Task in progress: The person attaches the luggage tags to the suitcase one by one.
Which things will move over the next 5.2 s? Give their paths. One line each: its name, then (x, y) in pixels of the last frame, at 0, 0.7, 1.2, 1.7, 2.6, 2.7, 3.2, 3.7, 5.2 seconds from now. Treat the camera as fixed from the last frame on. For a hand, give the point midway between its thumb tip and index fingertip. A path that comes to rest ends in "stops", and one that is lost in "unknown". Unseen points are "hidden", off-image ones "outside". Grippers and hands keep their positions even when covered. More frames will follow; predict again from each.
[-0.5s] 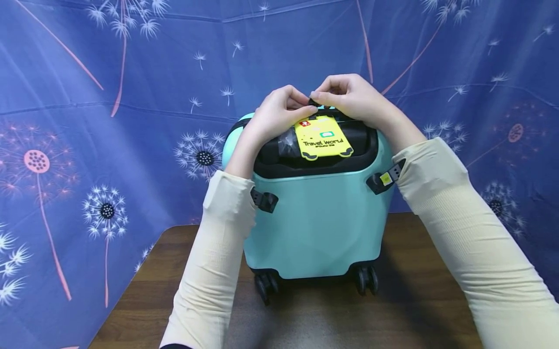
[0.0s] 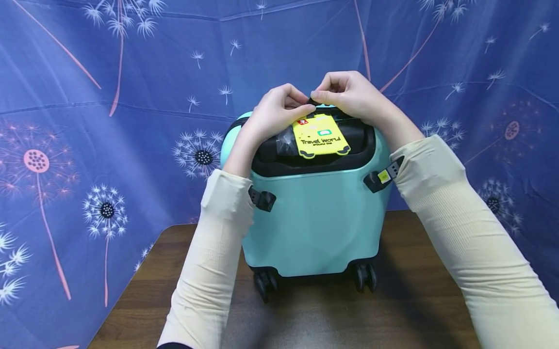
left hand: (315, 104) (316, 104) (315, 104) (317, 104) (310, 96) (310, 94) (304, 112) (311, 140) (309, 143)

